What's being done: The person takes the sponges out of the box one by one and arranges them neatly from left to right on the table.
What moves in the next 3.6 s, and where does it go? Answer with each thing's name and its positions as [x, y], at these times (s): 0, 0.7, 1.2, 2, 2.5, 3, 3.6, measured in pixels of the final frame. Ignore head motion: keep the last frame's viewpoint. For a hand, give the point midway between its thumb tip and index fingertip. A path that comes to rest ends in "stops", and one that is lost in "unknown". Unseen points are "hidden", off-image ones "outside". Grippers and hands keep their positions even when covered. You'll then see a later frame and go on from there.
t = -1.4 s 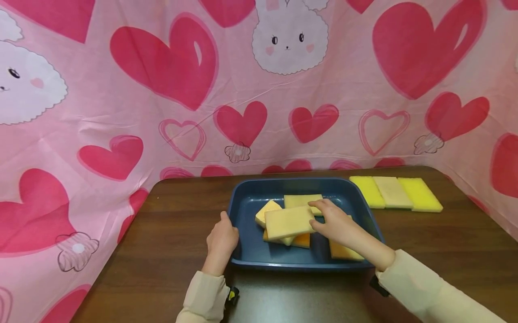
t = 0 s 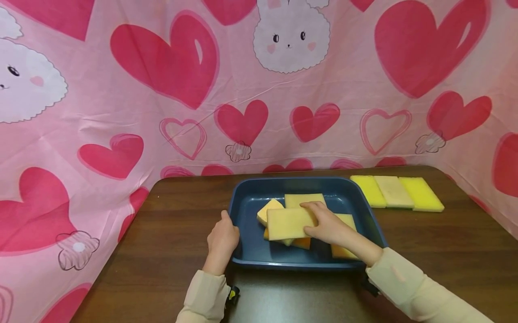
flat pale yellow sponge: [292, 223] [293, 225] [295, 227] [295, 225] [312, 204] [342, 186] [391, 180]
right hand: [303, 219] [304, 219] [309, 221] [313, 222] [332, 208] [366, 195] [417, 194]

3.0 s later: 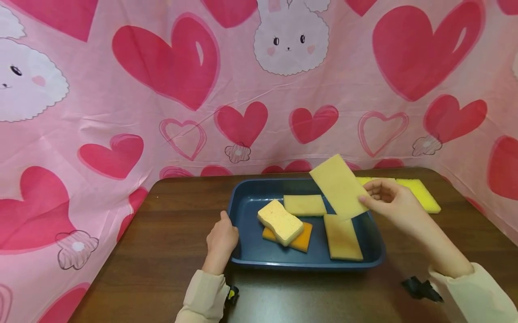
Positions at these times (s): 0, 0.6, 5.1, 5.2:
flat pale yellow sponge: [341, 187] [389, 181] [385, 225] [385, 225]
right hand: [364, 195] [414, 195] [413, 219] [412, 215]

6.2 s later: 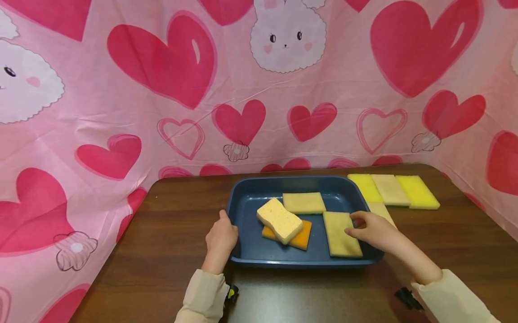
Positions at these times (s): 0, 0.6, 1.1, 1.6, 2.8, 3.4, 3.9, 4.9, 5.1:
flat pale yellow sponge: [342, 234] [341, 234] [341, 233] [337, 232] [334, 226] [344, 212] [362, 202] [400, 202] [405, 203]
right hand: [351, 225] [346, 233] [342, 234] [343, 232] [344, 223] [358, 209] [377, 200] [422, 202] [428, 203]

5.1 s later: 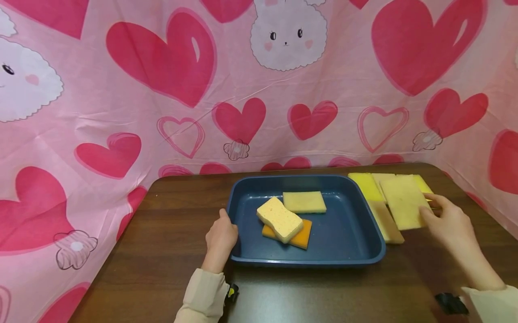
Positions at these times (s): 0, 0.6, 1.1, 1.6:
flat pale yellow sponge: [406, 203] [418, 207] [416, 216] [414, 219]
right hand: [429, 202] [441, 207] [440, 215] [437, 218]

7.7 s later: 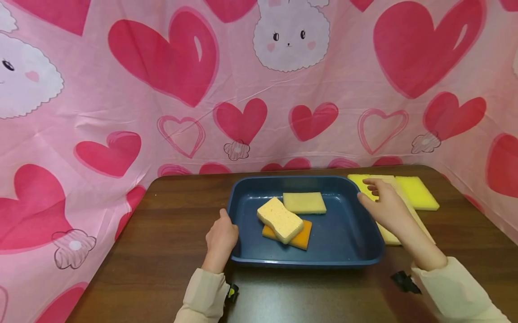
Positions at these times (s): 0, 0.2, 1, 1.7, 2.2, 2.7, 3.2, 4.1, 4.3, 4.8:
right hand: [363, 189] [351, 193] [321, 203] [302, 215] [298, 219] [298, 220] [297, 219] [295, 229] stops

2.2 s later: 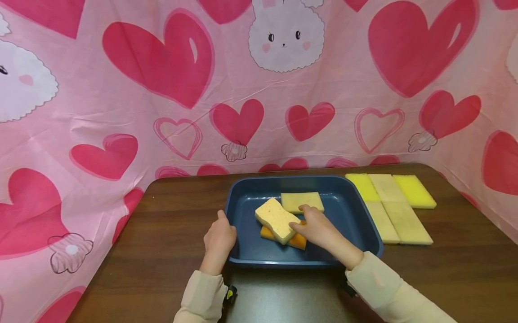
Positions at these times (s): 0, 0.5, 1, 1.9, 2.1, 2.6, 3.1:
right hand: [296, 219] [296, 220] [295, 219] [293, 229] stops

